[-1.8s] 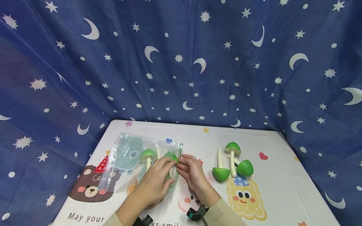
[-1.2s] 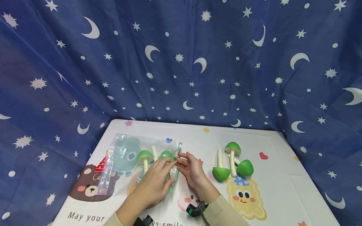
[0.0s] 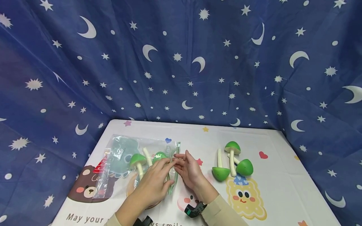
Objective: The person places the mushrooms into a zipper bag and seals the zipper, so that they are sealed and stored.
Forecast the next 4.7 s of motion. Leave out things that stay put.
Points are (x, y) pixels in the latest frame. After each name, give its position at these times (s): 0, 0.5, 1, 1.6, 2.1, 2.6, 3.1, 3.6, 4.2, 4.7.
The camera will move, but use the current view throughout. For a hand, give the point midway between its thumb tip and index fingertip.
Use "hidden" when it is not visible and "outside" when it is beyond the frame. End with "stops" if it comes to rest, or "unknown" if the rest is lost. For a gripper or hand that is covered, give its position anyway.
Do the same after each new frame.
right hand: (179, 153) (178, 153) (179, 153) (183, 152) (186, 152) (190, 154) (197, 157) (208, 158) (220, 159) (225, 162)

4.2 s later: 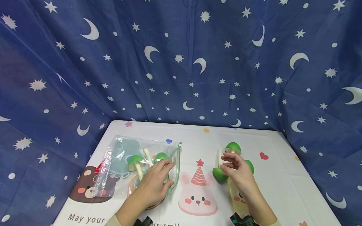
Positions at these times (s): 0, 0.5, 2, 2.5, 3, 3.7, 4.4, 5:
green-capped toy mushroom: (219, 169) (219, 169) (218, 169) (211, 169) (200, 171) (188, 175) (180, 172) (177, 171)
right hand: (221, 160) (226, 163) (221, 165) (213, 166) (204, 168) (190, 172) (182, 168) (175, 166)

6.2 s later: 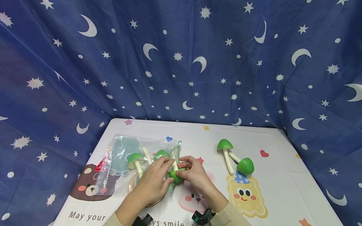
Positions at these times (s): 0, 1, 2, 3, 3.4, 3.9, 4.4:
green-capped toy mushroom: (176, 171) (170, 169) (170, 171) (169, 172) (167, 171) (166, 171) (158, 151)

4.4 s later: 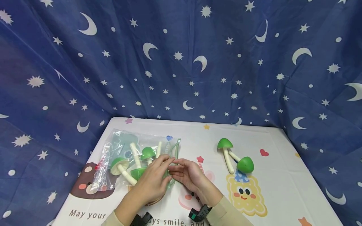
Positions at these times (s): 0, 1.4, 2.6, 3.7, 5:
right hand: (174, 162) (175, 161) (195, 155) (215, 147) (231, 139)

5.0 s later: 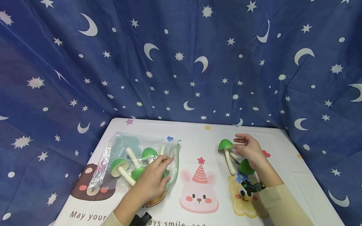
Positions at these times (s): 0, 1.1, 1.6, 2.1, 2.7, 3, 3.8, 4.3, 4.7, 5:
green-capped toy mushroom: (226, 151) (226, 151) (225, 150) (224, 151) (224, 151) (223, 151) (216, 154) (206, 158) (196, 159) (192, 161)
right hand: (233, 140) (231, 141) (227, 143) (226, 143) (226, 143) (225, 142) (217, 144) (208, 148) (199, 150) (195, 152)

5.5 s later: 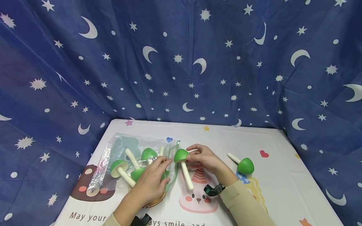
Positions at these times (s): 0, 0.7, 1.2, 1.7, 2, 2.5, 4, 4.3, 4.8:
green-capped toy mushroom: (183, 162) (176, 162) (174, 159) (173, 157) (171, 157) (171, 157) (169, 157) stops
right hand: (186, 154) (179, 154) (178, 153) (178, 151) (176, 152) (175, 152) (182, 156) (180, 159) (177, 159)

